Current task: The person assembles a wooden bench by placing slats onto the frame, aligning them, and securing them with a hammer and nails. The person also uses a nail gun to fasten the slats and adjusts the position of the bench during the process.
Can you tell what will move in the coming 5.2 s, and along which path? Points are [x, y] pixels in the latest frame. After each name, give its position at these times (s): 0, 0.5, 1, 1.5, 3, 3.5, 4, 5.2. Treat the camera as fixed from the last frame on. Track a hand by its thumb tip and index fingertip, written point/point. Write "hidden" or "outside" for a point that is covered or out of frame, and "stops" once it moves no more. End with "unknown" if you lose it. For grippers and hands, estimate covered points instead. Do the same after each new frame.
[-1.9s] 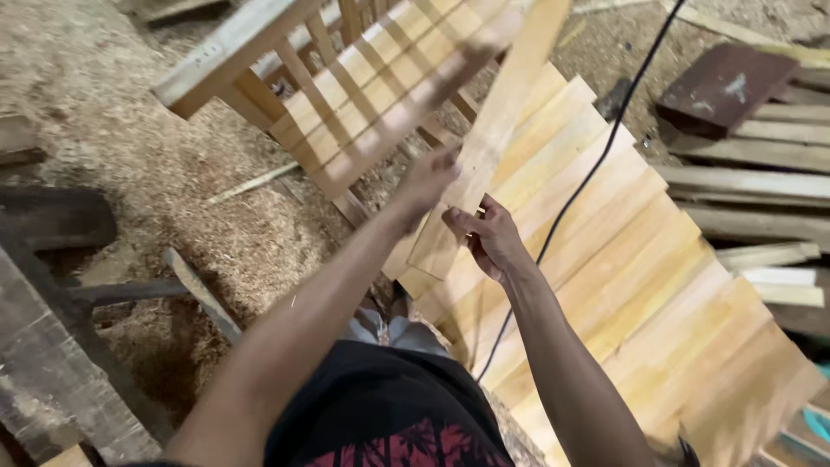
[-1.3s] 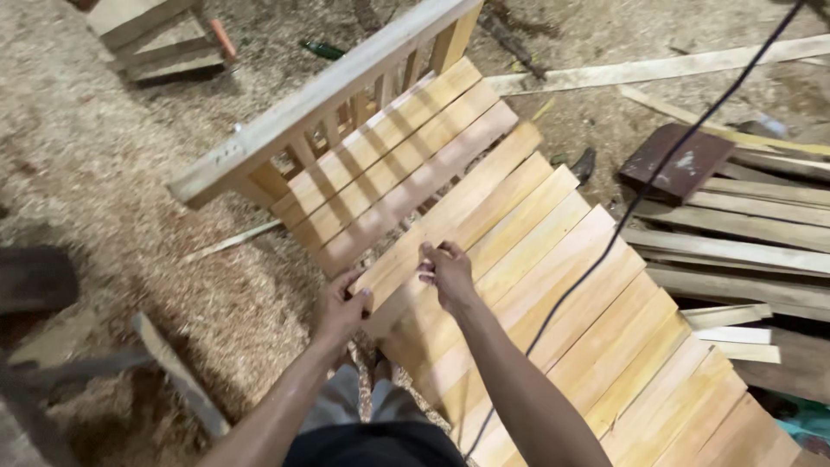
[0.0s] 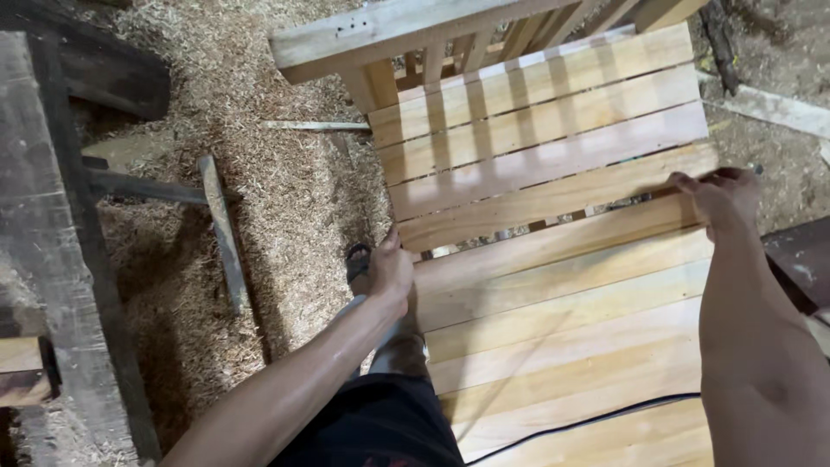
tan wooden slat with dark grain: [558, 197] [548, 196] [542, 199] stops
peach wooden slat: [558, 249] [558, 249] [558, 249] [544, 234] stops
long pale wooden slat with grey streak: [564, 284] [564, 284] [564, 284] [564, 284] [564, 259] [560, 260] [571, 264] [571, 264]
pale greenish-yellow wooden slat: [571, 318] [571, 318] [571, 318] [571, 318] [571, 318] [571, 318] [571, 318] [571, 289]
left hand: [400, 239]/[407, 225] [389, 233]/[403, 226] [392, 255]/[386, 225] [388, 275]/[393, 257] [396, 296]/[393, 295] [390, 298]/[388, 278] [371, 313]/[380, 297] [422, 336]/[428, 311]
right hand: [669, 168]/[705, 158] [666, 169]/[716, 163] [671, 176]/[723, 171] [688, 197]/[703, 204] [697, 213]/[735, 210] [694, 209]/[710, 219] [705, 234]/[731, 235] [702, 242]/[730, 235]

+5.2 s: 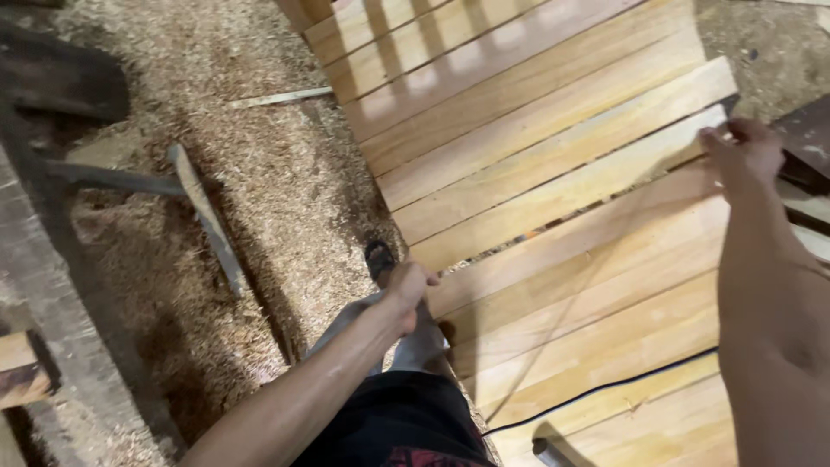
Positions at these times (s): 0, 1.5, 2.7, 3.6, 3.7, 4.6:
pale greenish-yellow wooden slat: [571, 189] [586, 210] stops
pinkish wooden slat: [586, 233] [586, 233] [586, 233] [610, 264] [603, 272] [631, 280]
left hand: [437, 277]/[438, 255] [481, 257]/[461, 206] [467, 241]/[445, 186] [496, 236]/[494, 191] [503, 237]/[511, 192] [483, 287]/[543, 274]
right hand: [697, 123]/[725, 108] [513, 202]/[538, 157] [502, 190]/[531, 144] [444, 309]/[490, 288] [425, 322]/[476, 292] [440, 313]/[467, 290]

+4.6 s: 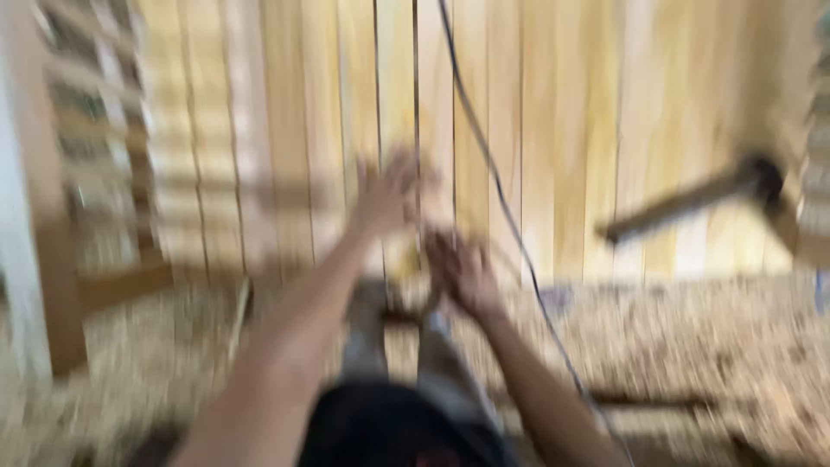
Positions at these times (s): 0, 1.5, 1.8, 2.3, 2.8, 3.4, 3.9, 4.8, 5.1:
golden and pink wooden slat: [472, 127] [468, 117] [463, 123] [464, 110] [466, 122] [464, 126] [464, 120] [467, 184] [476, 179]
left hand: [427, 229]/[439, 171] [470, 197]/[467, 153] [464, 199]/[447, 153] [472, 200]/[478, 150] [478, 240]/[485, 177] [476, 98]/[479, 56] [485, 42]/outside [494, 167]/[440, 130] [497, 182]/[448, 124]
right hand: [441, 272]/[428, 241] [469, 265]/[466, 248] [455, 260]/[476, 235] [467, 258]/[463, 276] [476, 259]/[463, 268] [449, 244]/[459, 233] [444, 252]/[456, 227] [494, 287]/[485, 284] [477, 301]/[471, 296]

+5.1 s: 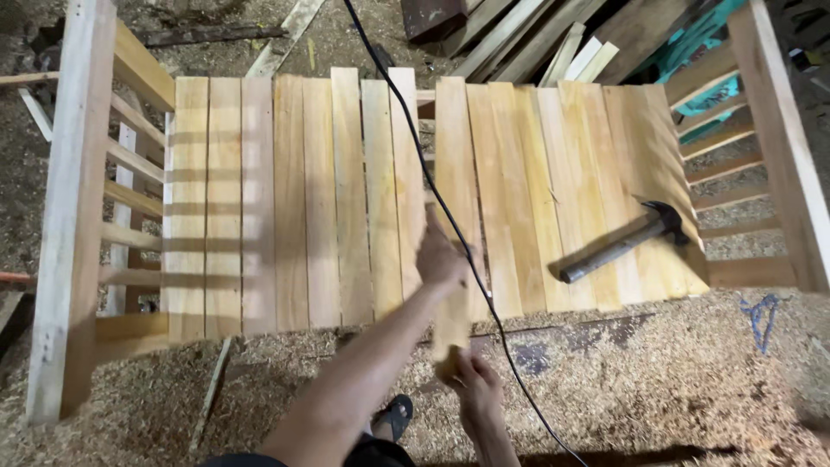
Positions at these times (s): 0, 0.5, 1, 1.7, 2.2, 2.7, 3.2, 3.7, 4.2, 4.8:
golden and pink wooden slat: [453, 233] [319, 225] [429, 185] [433, 196] [433, 194] [437, 182] stops
left hand: [469, 242]/[426, 198] [313, 241]/[345, 192] [425, 191]/[447, 199] [439, 222]/[443, 180] [438, 228]/[446, 191] [443, 234]/[450, 187] [440, 231]/[447, 183] [438, 230]/[455, 200] [436, 251]/[455, 210] [470, 214]/[436, 181]
right hand: [461, 354]/[455, 352] [451, 275]/[453, 266] [459, 330]/[462, 320] [449, 329]/[450, 337] [450, 326]/[447, 334] [447, 340]/[444, 344] [440, 334]/[435, 341] [474, 343]/[466, 348] [482, 350]/[468, 345] [473, 336]/[474, 341]

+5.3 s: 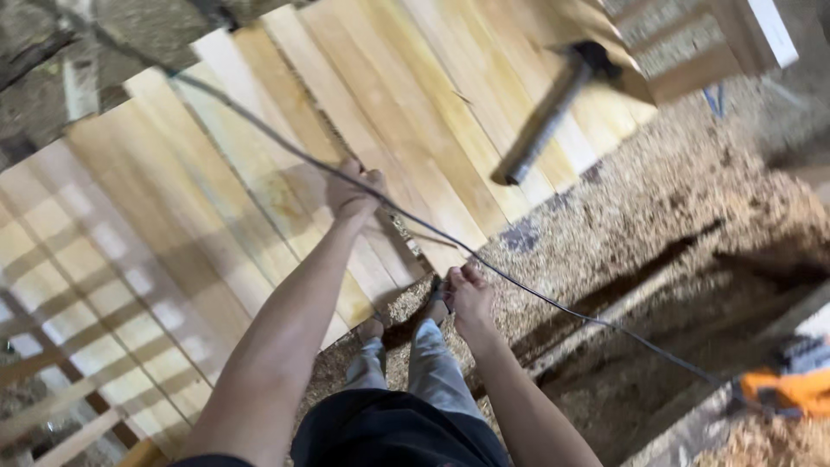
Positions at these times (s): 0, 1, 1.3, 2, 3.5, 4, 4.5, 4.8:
light peach wooden slat: [367, 145] [355, 146] [360, 147] [358, 138] [353, 133] stops
left hand: [377, 168]/[362, 171] [393, 197]/[386, 153] [394, 195]/[387, 152] [399, 206]/[387, 153] [430, 192]/[434, 152] [419, 204]/[418, 160] [446, 187]/[449, 148] [449, 195]/[453, 151]
right hand: [454, 269]/[450, 266] [446, 274]/[446, 279] [448, 271]/[450, 271] [443, 280]/[439, 275] [466, 259]/[461, 259] [458, 261]/[457, 262] [474, 254]/[470, 253] [472, 251]/[470, 249]

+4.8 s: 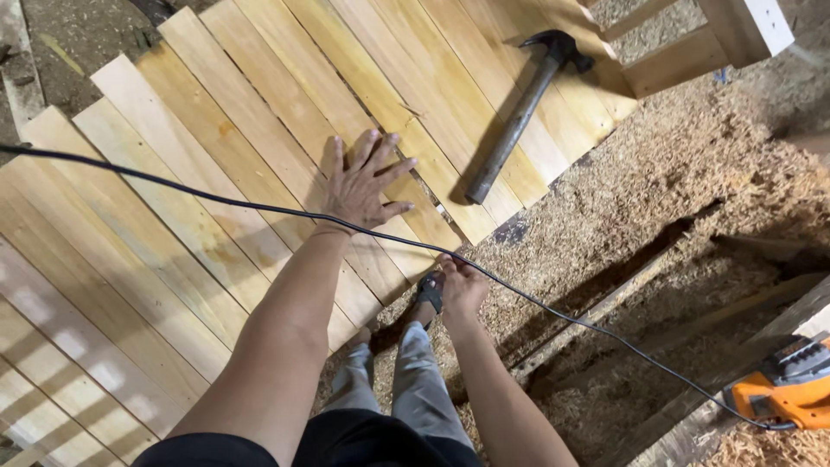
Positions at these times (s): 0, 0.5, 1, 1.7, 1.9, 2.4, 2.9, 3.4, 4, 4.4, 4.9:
yellow wooden slat: [361, 114] [361, 112] [359, 131] [345, 109] [334, 92] [341, 105] outside [443, 36] [355, 126] [346, 116] [354, 111]
left hand: [411, 207]/[412, 157] [413, 210]/[410, 154] [429, 222]/[421, 158] [427, 237]/[433, 197] [422, 226]/[432, 186] [362, 98]/[302, 61] [366, 2]/outside [450, 37]/[447, 34] [398, 188]/[406, 148] [398, 192]/[399, 151] [392, 194]/[399, 153]
right hand: [445, 260]/[442, 258] [450, 258]/[447, 253] [453, 240]/[455, 241] [433, 232]/[429, 226] [439, 230]/[434, 221] [436, 236]/[439, 227] [443, 213]/[441, 196] [522, 186]/[515, 177] [439, 236]/[449, 224] [452, 248]/[474, 244] [453, 259]/[450, 258]

